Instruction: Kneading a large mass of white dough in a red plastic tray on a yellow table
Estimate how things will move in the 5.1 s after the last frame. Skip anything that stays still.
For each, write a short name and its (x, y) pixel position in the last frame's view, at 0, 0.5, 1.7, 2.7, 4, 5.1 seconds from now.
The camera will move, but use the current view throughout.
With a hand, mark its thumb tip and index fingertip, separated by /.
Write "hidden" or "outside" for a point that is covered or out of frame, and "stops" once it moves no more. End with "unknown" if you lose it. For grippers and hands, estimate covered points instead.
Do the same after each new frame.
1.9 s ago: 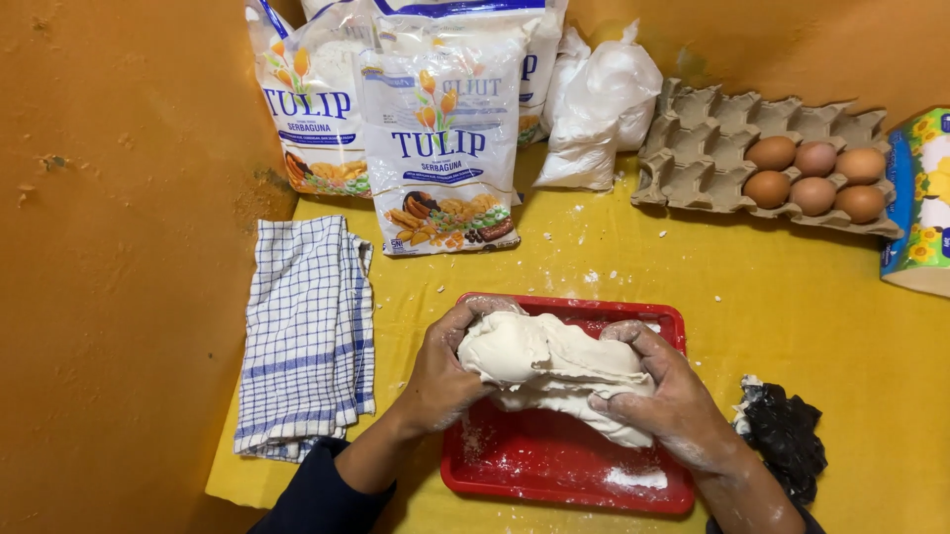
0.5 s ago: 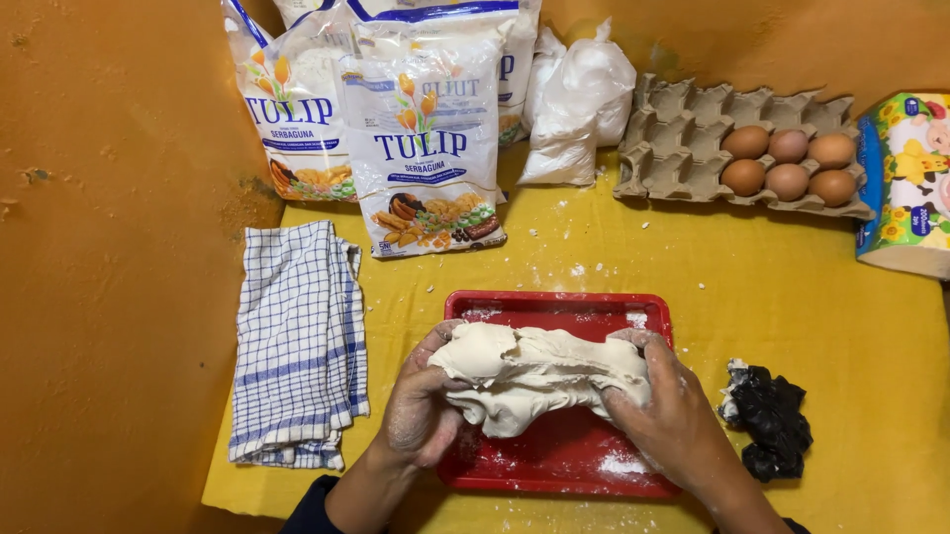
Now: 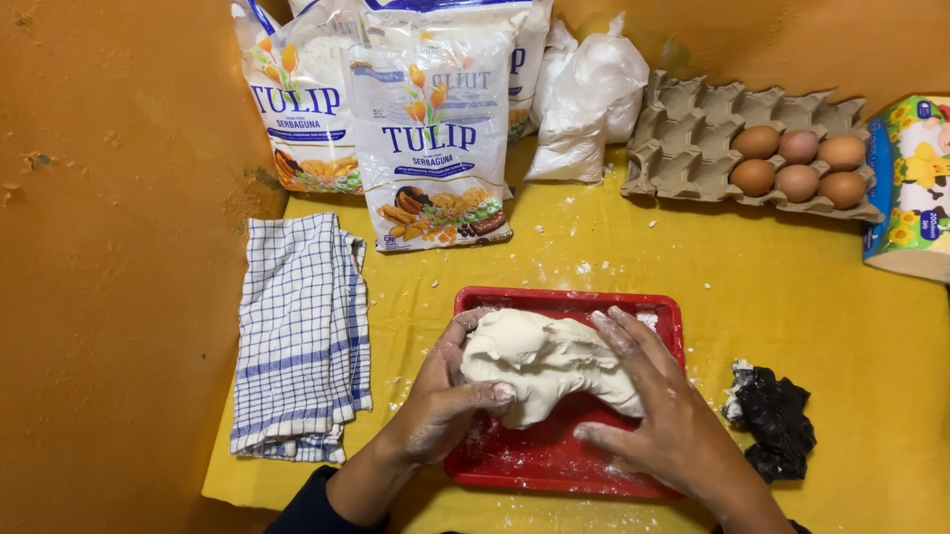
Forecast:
large mass of white dough: (546, 366) (542, 361) (580, 381) (485, 383) (557, 402) (571, 389)
left hand: (507, 395)/(500, 316) (544, 434)/(517, 312) (540, 387)/(531, 335) (451, 406)/(440, 342) (519, 488)/(535, 327) (560, 398)/(566, 350)
right hand: (576, 437)/(602, 317) (570, 399)/(571, 311) (624, 372)/(627, 342) (553, 386)/(566, 311) (559, 477)/(580, 322) (584, 405)/(590, 354)

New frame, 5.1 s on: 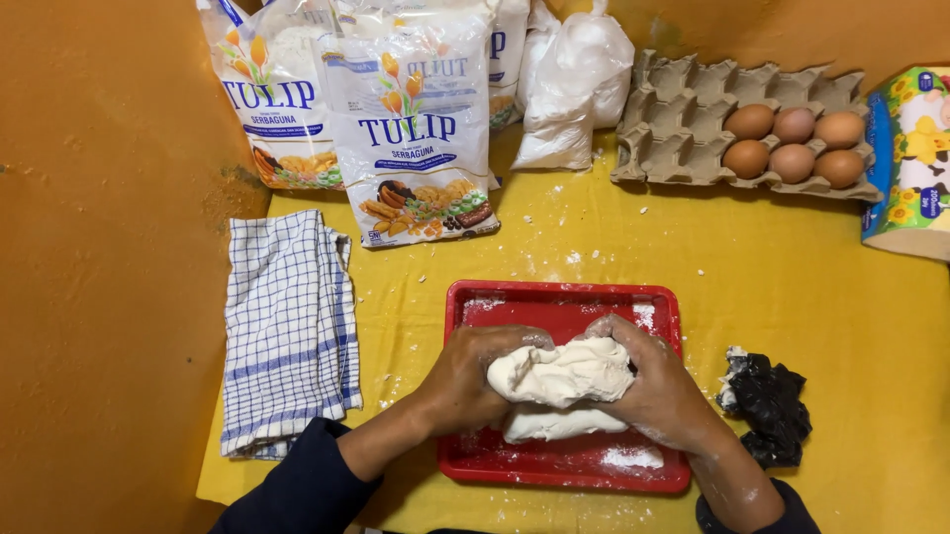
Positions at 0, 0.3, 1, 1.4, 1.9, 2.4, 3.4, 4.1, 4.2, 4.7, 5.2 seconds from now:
large mass of white dough: (561, 386) (564, 385) (543, 371) (541, 379) (541, 380) (557, 377) (502, 382) (563, 381) (575, 385) (582, 384) (572, 385)
left hand: (549, 396)/(554, 347) (537, 383)/(530, 353) (510, 374)/(497, 303) (521, 383)/(517, 312) (523, 438)/(531, 342) (519, 438)/(534, 343) (510, 418)/(478, 354) (537, 448)/(567, 342) (521, 405)/(579, 338) (585, 475)/(548, 306) (548, 466)/(550, 309)
right hand: (575, 401)/(581, 348) (602, 394)/(606, 329) (578, 382)/(597, 331) (573, 440)/(582, 314) (561, 425)/(575, 332) (573, 407)/(581, 331) (582, 396)/(615, 321) (577, 400)/(597, 336) (566, 428)/(586, 333) (582, 463)/(601, 304) (567, 446)/(584, 323)

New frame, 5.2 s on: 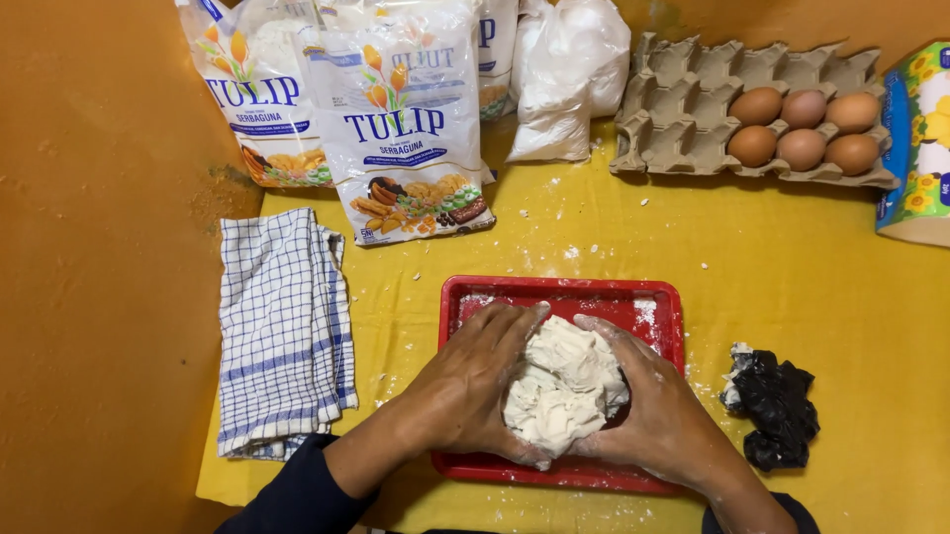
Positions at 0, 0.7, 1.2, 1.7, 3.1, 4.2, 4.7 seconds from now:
large mass of white dough: (566, 386) (561, 377) (553, 381) (559, 367) (551, 371) (543, 400) (573, 399)
left hand: (541, 469)/(542, 308) (516, 373)/(554, 323) (512, 453)/(530, 306) (530, 419)/(536, 301) (486, 374)/(488, 332) (545, 436)/(545, 356) (573, 517)/(590, 340)
right hand: (561, 448)/(579, 321) (617, 387)/(584, 335) (566, 447)/(585, 317) (561, 428)/(581, 303) (617, 392)/(607, 323) (552, 456)/(560, 311) (563, 439)/(587, 335)

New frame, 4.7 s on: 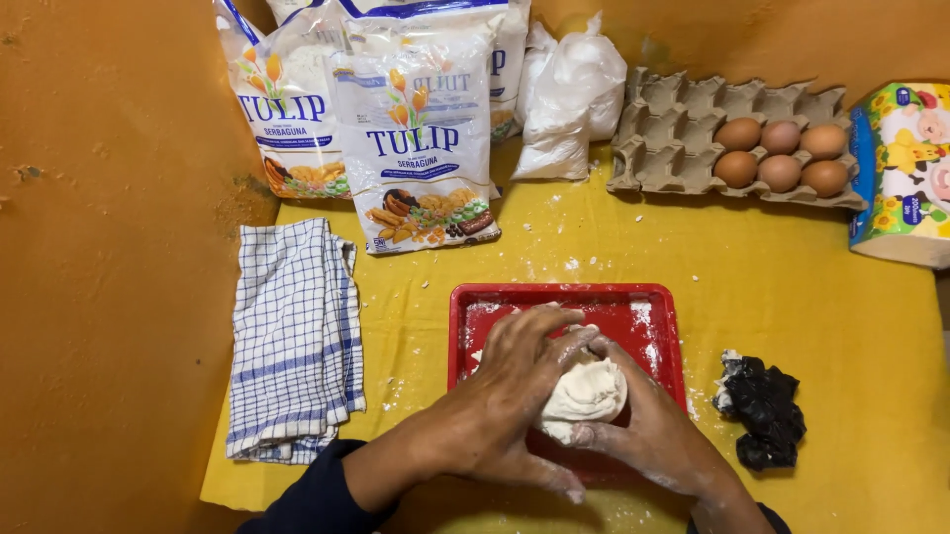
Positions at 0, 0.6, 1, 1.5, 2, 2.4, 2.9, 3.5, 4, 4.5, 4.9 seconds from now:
large mass of white dough: (579, 393) (562, 407) (555, 394) (562, 380) (562, 375) (563, 375) (576, 376) (602, 381) (558, 384) (557, 358) (549, 357)
left hand: (581, 499)/(597, 334) (544, 450)/(535, 326) (536, 415)/(538, 325) (508, 374)/(549, 315) (508, 427)/(540, 309) (533, 427)/(548, 310) (502, 378)/(537, 318) (507, 377)/(538, 324) (512, 370)/(542, 325) (519, 377)/(536, 314) (537, 405)/(535, 303)
right hand: (569, 432)/(589, 339) (587, 516)/(584, 335) (556, 451)/(580, 338) (604, 388)/(578, 334) (585, 447)/(584, 317) (584, 419)/(590, 337) (617, 407)/(631, 363) (685, 423)/(711, 375) (570, 479)/(587, 390) (532, 406)/(572, 293) (526, 377)/(572, 309)

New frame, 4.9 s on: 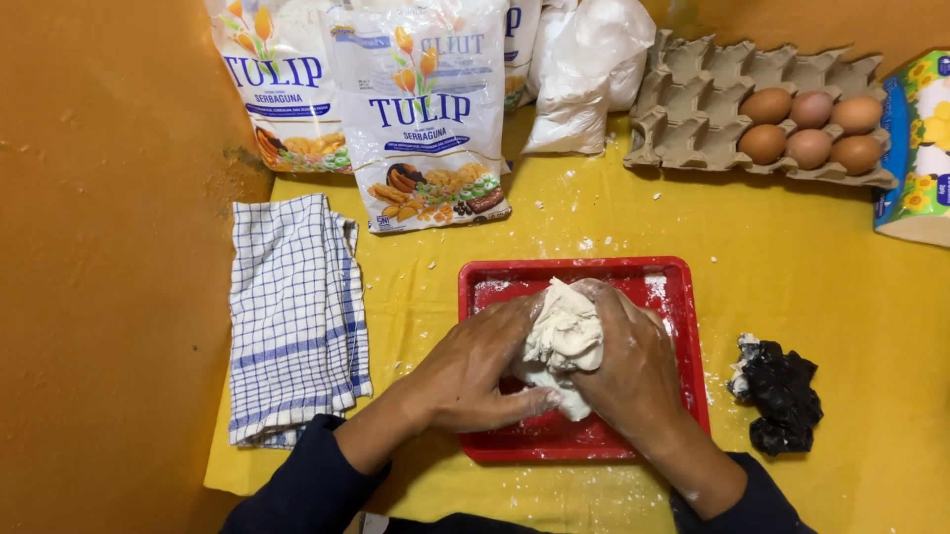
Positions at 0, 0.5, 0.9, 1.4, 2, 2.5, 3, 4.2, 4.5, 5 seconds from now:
large mass of white dough: (564, 346) (575, 356) (583, 348) (568, 347) (564, 349) (567, 345) (555, 345) (558, 350) (564, 332) (562, 326)
red plastic tray: (580, 360) (580, 360) (580, 360) (567, 356) (558, 336) (555, 329) stops
left hand: (555, 398)/(551, 290) (568, 363)/(544, 294) (562, 369)/(549, 309) (528, 333)/(552, 313) (506, 334)/(541, 289) (514, 348)/(546, 307) (533, 402)/(515, 287) (564, 310)/(547, 312) (563, 283)/(552, 272) (531, 275)/(528, 268)
right hand: (539, 365)/(586, 295) (587, 405)/(603, 298) (601, 400)/(613, 318) (573, 366)/(578, 307) (570, 403)/(580, 312) (564, 395)/(581, 341) (574, 396)/(577, 303) (582, 297)/(575, 297) (590, 271)/(600, 265) (608, 270)/(621, 262)

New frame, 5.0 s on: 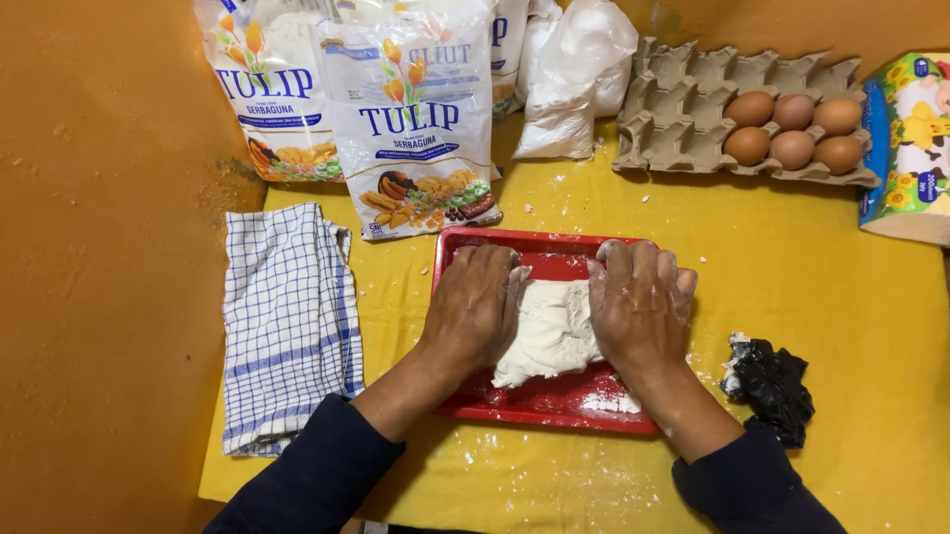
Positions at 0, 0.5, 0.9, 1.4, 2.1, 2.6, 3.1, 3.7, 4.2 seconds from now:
large mass of white dough: (552, 326) (540, 332) (542, 320) (548, 314) (540, 316) (541, 330) (540, 338) (539, 312) (540, 314)
left hand: (520, 276)/(517, 270) (528, 302)/(522, 276) (532, 296)/(518, 295) (519, 273)/(508, 280) (524, 410)/(531, 348) (518, 379)/(526, 371) (528, 265)/(520, 236) (530, 225)/(515, 232) (527, 313)/(526, 279)
right hand: (597, 271)/(610, 262) (539, 279)/(555, 286) (558, 249)/(564, 257) (591, 229)/(602, 235) (554, 406)/(546, 349) (599, 369)/(563, 370) (539, 247)/(563, 246) (547, 214)/(568, 242) (563, 312)/(555, 294)

